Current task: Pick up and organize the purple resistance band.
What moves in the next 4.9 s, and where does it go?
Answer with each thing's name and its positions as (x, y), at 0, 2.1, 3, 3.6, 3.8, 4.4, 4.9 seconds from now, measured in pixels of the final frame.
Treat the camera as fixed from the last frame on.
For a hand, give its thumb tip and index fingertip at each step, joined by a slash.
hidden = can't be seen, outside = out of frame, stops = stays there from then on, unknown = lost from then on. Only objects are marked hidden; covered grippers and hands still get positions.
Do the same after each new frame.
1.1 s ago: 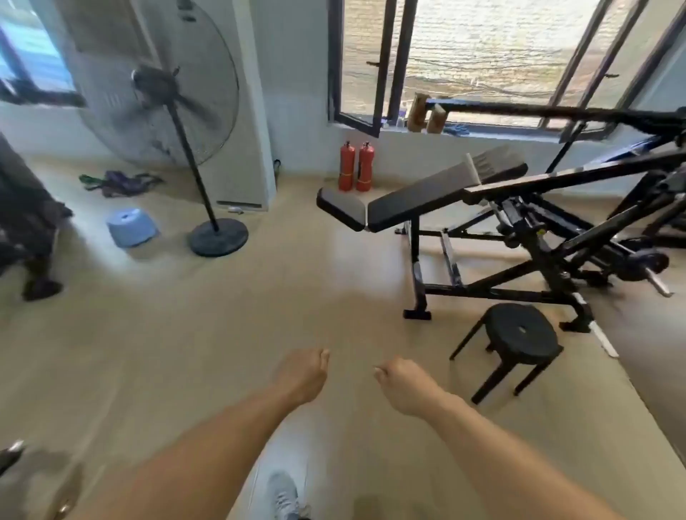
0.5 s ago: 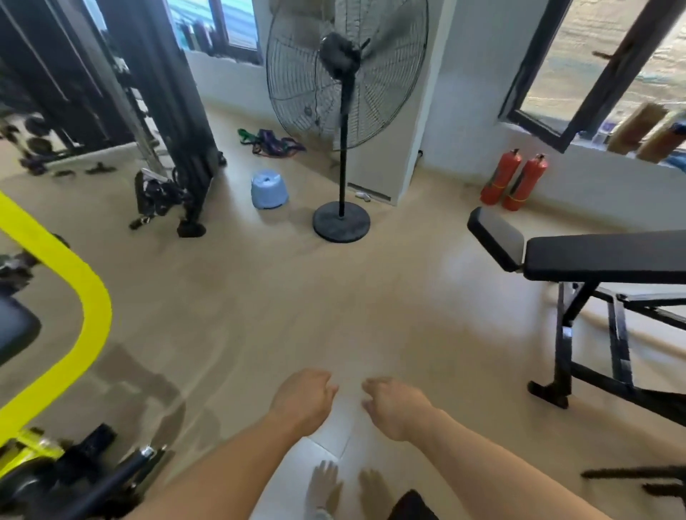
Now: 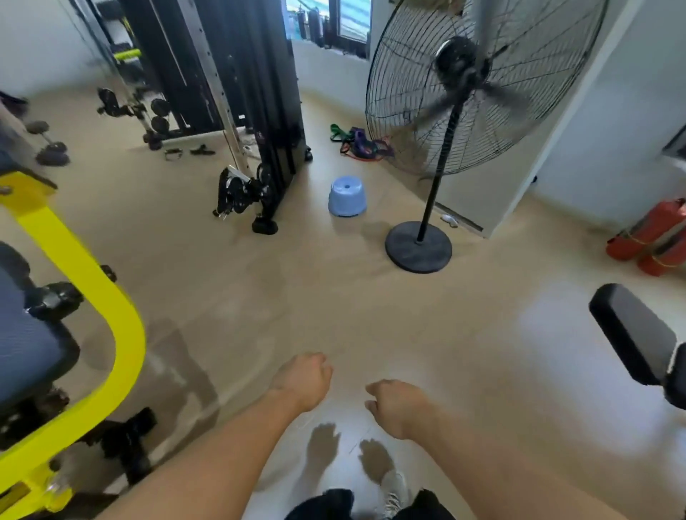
left hand: (326, 363)/(323, 366) (296, 96)/(293, 105) (323, 68)/(319, 72) (333, 65)/(330, 69) (342, 64)/(341, 70) (351, 65)/(350, 68) (349, 107)/(348, 113)
right hand: (370, 398)/(376, 393) (315, 115)/(313, 113) (343, 82)/(342, 88) (348, 75)/(349, 82) (358, 74)/(359, 79) (362, 71)/(363, 77) (362, 119)/(362, 123)

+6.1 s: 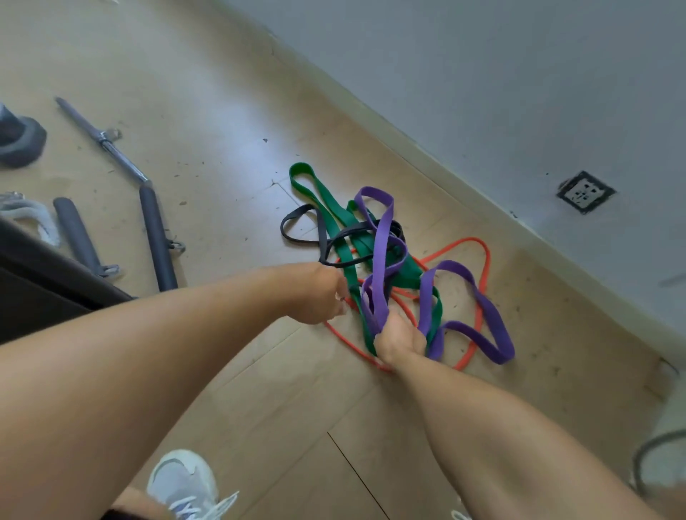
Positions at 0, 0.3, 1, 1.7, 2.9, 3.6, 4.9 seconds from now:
purple resistance band: (402, 281) (410, 242) (416, 229) (358, 264) (348, 286) (382, 272) (344, 308)
green resistance band: (359, 249) (372, 250) (401, 439) stops
black resistance band: (330, 238) (356, 259) (343, 328) stops
left hand: (347, 305)/(344, 293) (353, 278)/(353, 255) (415, 265)/(420, 171) (397, 218)/(382, 181) (338, 278)/(334, 249) (360, 278)/(347, 256) (385, 275)/(395, 290)
right hand: (382, 335)/(389, 318) (407, 251)/(410, 227) (448, 186)/(456, 128) (396, 232)/(395, 197) (391, 271)/(396, 238) (494, 188)/(484, 171) (416, 272)/(415, 261)

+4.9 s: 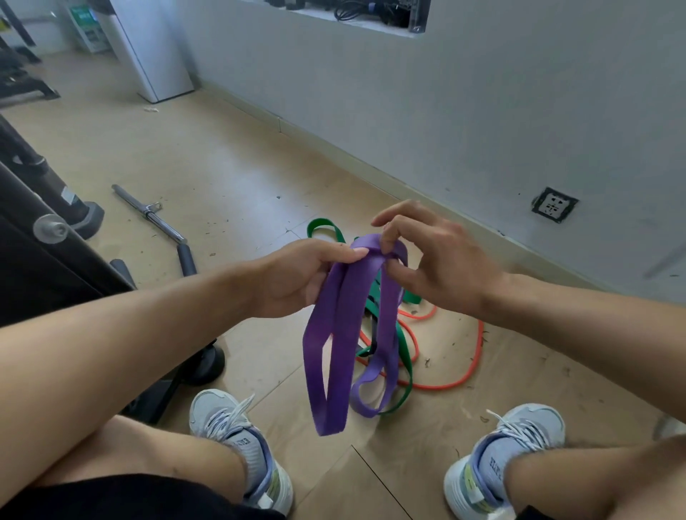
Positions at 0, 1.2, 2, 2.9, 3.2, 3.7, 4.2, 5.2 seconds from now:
purple resistance band: (352, 311) (359, 322) (365, 321) (365, 290) (356, 305) (372, 294) (372, 306) (357, 287)
left hand: (367, 257)/(379, 273) (355, 275)/(371, 293) (389, 316)/(372, 326) (333, 237)/(348, 246) (326, 227)/(346, 229) (364, 279)/(355, 257) (357, 254)/(352, 238) (369, 214)/(352, 214)
right hand: (392, 258)/(390, 250) (389, 316)/(393, 273) (385, 285)/(380, 242) (364, 299)/(364, 295) (372, 312)/(376, 289) (364, 269)/(371, 223) (380, 299)/(377, 272) (388, 271)/(378, 251)

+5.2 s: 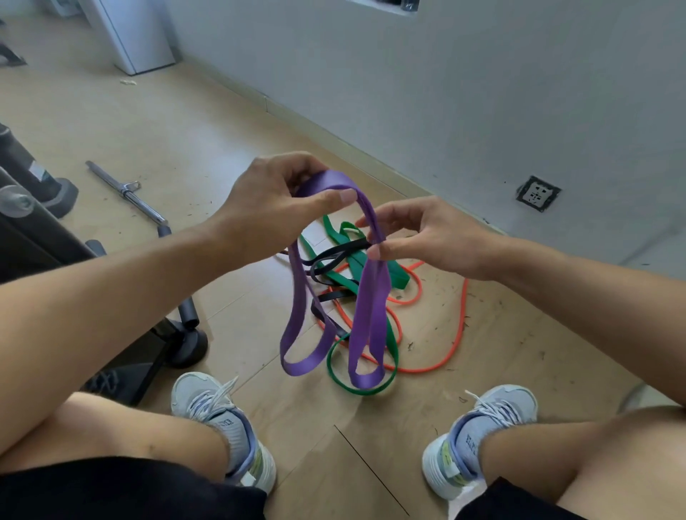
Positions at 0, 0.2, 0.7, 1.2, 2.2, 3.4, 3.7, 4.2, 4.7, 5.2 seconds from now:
purple resistance band: (341, 268) (341, 263) (342, 261) (345, 268) (361, 265) (341, 298) (345, 294) (344, 300) (330, 299) (340, 304)
left hand: (355, 193)/(338, 193) (366, 196)/(347, 194) (356, 180)/(339, 176) (385, 191)/(357, 185) (302, 136)/(296, 149) (342, 298)/(344, 267) (323, 298)/(330, 272) (355, 323)/(338, 293) (345, 306)/(315, 295) (339, 307)/(318, 299)
right hand: (373, 253)/(363, 233) (370, 270)/(366, 248) (366, 256)/(350, 236) (342, 286)/(332, 263) (352, 288)/(348, 276) (352, 312)/(350, 264) (349, 311)/(347, 281) (353, 321)/(350, 287) (364, 299)/(354, 282) (359, 335)/(362, 298)

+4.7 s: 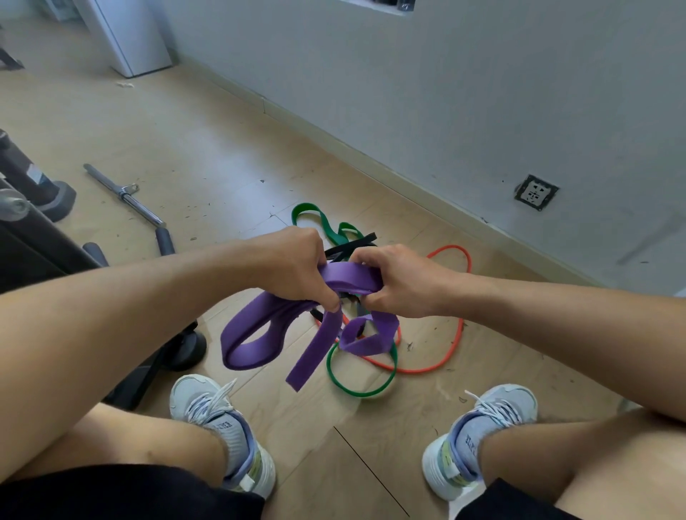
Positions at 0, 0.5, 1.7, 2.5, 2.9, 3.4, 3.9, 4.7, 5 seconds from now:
purple resistance band: (327, 300) (337, 305) (342, 277) (346, 287) (356, 289) (327, 271) (302, 271) (341, 298) (348, 290)
left hand: (341, 307)/(312, 297) (336, 308)/(314, 301) (337, 286)/(326, 257) (323, 298)/(328, 263) (343, 293)/(329, 273) (316, 273)/(303, 253) (270, 290)/(267, 271) (338, 309)/(310, 287) (337, 291)/(331, 269)
right hand: (361, 300)/(351, 283) (356, 336)/(359, 299) (351, 283)/(350, 251) (352, 290)/(356, 261) (357, 302)/(354, 253) (385, 296)/(387, 298) (401, 244)/(396, 264) (341, 306)/(341, 278) (364, 287)/(355, 267)

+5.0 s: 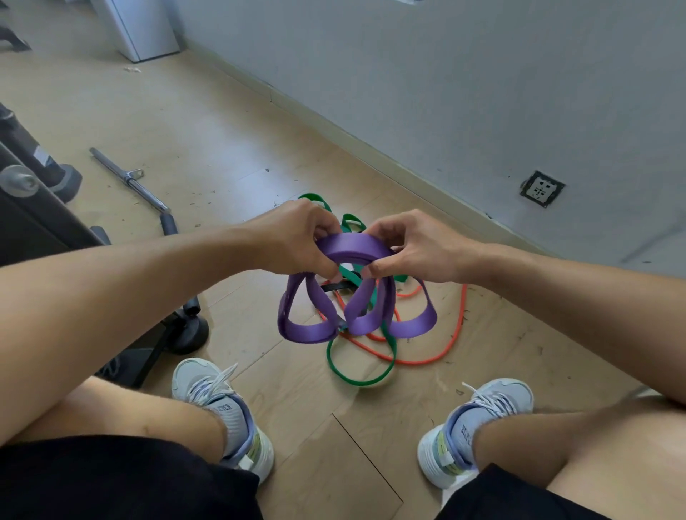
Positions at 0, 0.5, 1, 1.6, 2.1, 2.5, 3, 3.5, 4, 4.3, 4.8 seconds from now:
purple resistance band: (352, 277) (343, 271) (362, 241) (372, 240) (363, 258) (404, 199) outside hidden hidden hidden hidden
left hand: (340, 277)/(335, 256) (358, 255)/(348, 238) (342, 247)/(340, 224) (359, 229)/(355, 197) (367, 237)/(366, 217) (407, 186)/(405, 176) outside unknown
right hand: (367, 274)/(359, 254) (359, 272)/(359, 252) (383, 223)/(376, 203) (394, 254)/(388, 237) (384, 243)/(381, 227) (419, 193)/(416, 182) outside unknown

